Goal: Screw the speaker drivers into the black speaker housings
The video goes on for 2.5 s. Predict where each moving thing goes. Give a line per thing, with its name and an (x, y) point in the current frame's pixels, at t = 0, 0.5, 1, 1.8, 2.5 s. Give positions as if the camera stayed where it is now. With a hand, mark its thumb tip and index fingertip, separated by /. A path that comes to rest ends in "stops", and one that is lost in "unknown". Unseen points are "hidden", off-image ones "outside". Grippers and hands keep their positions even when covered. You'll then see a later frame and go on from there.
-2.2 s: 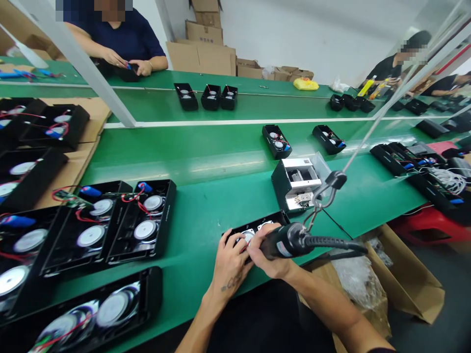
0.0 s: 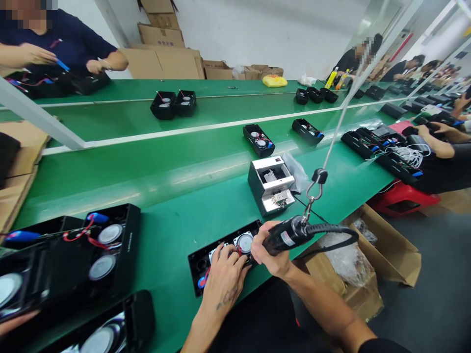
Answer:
black electric screwdriver: (283, 237) (320, 217) (299, 174) (318, 173) (312, 177)
right hand: (252, 245)/(261, 232) (295, 211)/(305, 205) (276, 181)/(284, 177) (292, 174)/(300, 170) (287, 179)/(294, 174)

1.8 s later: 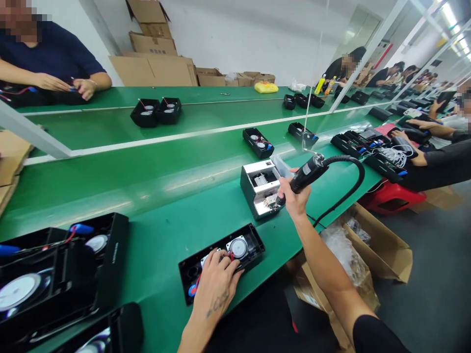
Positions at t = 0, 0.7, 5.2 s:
black electric screwdriver: (305, 176) (299, 180) (290, 189)
black speaker housing with drivers: (222, 262) (221, 260) (195, 163)
right hand: (281, 178)/(289, 173) (276, 183)/(283, 178) (264, 198)/(258, 202)

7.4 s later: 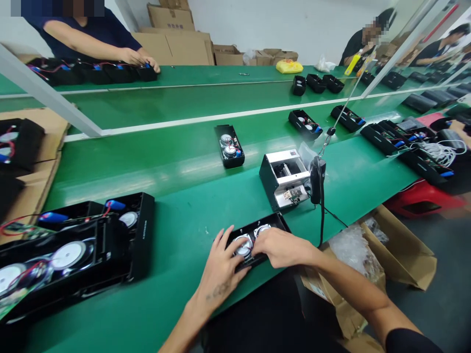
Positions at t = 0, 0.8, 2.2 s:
black speaker housing with drivers: (254, 242) (250, 243) (253, 256)
left hand: (247, 264)/(248, 258) (241, 263)/(229, 260) (245, 280)/(246, 279)
right hand: (267, 254)/(252, 261) (247, 254)/(237, 248) (311, 177)/(328, 166)

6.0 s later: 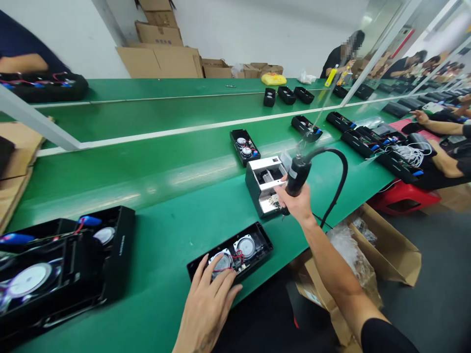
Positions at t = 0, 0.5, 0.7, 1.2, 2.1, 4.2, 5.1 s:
black electric screwdriver: (297, 177) (314, 239) (304, 241) (295, 244) (314, 239) (334, 219) (293, 195)
black speaker housing with drivers: (232, 257) (229, 259) (228, 259) (228, 260) (229, 259) (227, 263) (179, 153)
left hand: (238, 280)/(239, 274) (246, 267)/(249, 260) (245, 267)/(248, 260) (245, 268)/(248, 260) (246, 268)/(248, 262) (184, 287)/(204, 279) (197, 179)/(192, 171)
right hand: (276, 186)/(285, 182) (277, 244)/(285, 232) (271, 246)/(279, 233) (262, 250)/(271, 239) (281, 245)/(288, 237) (303, 214)/(311, 209) unknown

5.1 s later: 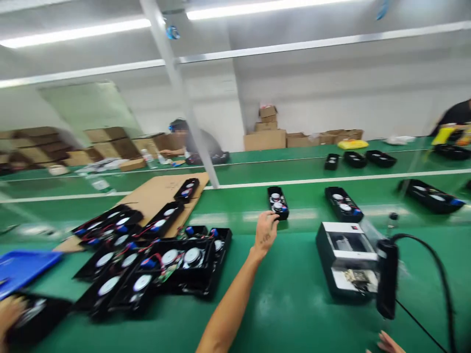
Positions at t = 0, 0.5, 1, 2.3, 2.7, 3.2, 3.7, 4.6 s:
black speaker housing with drivers: (277, 203) (298, 204) stops
black speaker housing with drivers: (180, 260) (180, 260) (200, 271) (295, 327) (295, 328) (294, 322) (293, 303) (288, 318)
left hand: (280, 222)/(278, 215) (141, 285)/(154, 271) (186, 300)/(188, 293) (280, 344)/(281, 339) (280, 344)/(284, 339) (280, 343)/(285, 333) (284, 320)/(271, 315) (284, 330)/(280, 334)

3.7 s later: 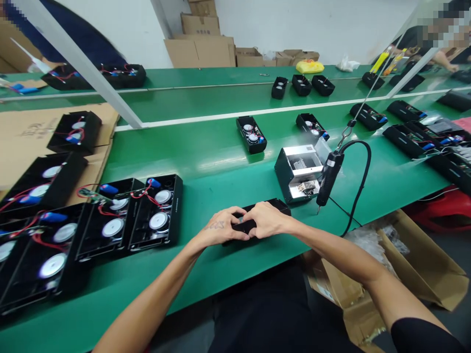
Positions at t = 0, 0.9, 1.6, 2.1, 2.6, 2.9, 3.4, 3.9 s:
black electric screwdriver: (329, 177) hidden (323, 173) (305, 198) (282, 230) (279, 237) (336, 203) (326, 168)
left hand: (249, 236)/(237, 237) (249, 242)/(246, 245) (256, 239)/(253, 242) (257, 240)/(259, 238) (255, 240)/(260, 236) (254, 239)/(262, 231) (249, 243)/(251, 243) (268, 242)/(266, 236)

